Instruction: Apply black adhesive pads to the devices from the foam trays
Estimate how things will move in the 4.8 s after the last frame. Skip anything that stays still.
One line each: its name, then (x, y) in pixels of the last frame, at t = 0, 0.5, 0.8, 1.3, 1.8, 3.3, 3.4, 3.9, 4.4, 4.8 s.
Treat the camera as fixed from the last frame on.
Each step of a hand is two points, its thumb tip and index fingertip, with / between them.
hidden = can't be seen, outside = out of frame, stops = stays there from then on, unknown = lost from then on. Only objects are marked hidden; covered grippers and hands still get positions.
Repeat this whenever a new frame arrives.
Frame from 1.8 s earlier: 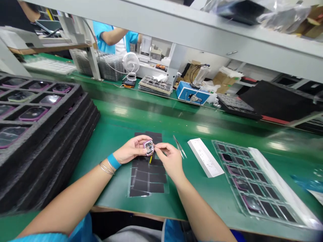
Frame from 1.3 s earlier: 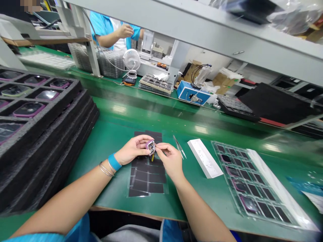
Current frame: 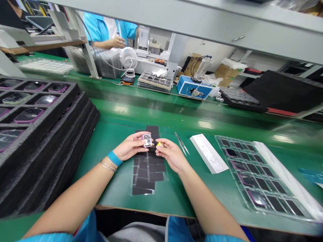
purple smartwatch body with yellow strip: (147, 140) (153, 153) (151, 151) (143, 137) (143, 137) (148, 148) (148, 148) (147, 148) (149, 150) (151, 149)
clear sheet of black adhesive pads: (143, 169) (143, 169) (143, 169) (143, 169) (142, 169) (148, 174) stops
left hand: (147, 142)/(150, 134) (154, 153)/(158, 147) (156, 149)/(156, 147) (144, 135)/(145, 133) (145, 135)/(146, 132) (154, 146)/(154, 141) (155, 146)/(155, 142) (155, 146)/(155, 142) (155, 147)/(156, 144) (155, 150)/(157, 145)
right hand: (157, 147)/(157, 141) (157, 148)/(155, 143) (155, 145)/(153, 138) (152, 147)/(149, 146) (150, 146)/(149, 147) (153, 150)/(156, 149) (152, 150)/(157, 147) (152, 150)/(154, 149) (154, 144)/(154, 144) (156, 144)/(154, 143)

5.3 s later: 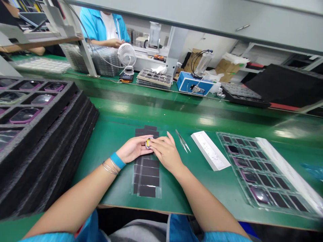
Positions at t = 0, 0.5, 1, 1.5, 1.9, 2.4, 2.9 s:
purple smartwatch body with yellow strip: (149, 144) (151, 144) (147, 138) (142, 138) stops
left hand: (150, 141)/(154, 137) (154, 146)/(153, 136) (148, 138)/(151, 130) (147, 142)/(145, 128) stops
right hand: (152, 147)/(146, 145) (151, 149)/(151, 134) (153, 145)/(155, 131) (153, 147)/(154, 138) (153, 149)/(153, 139) unknown

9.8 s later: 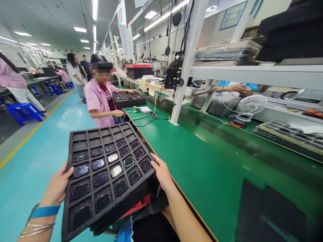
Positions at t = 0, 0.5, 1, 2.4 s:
black foam tray of watch devices: (106, 168) (156, 163) (182, 163) hidden
right hand: (151, 161)/(150, 153) (207, 154)/(202, 146) (233, 163)/(229, 158) (226, 166)/(223, 165)

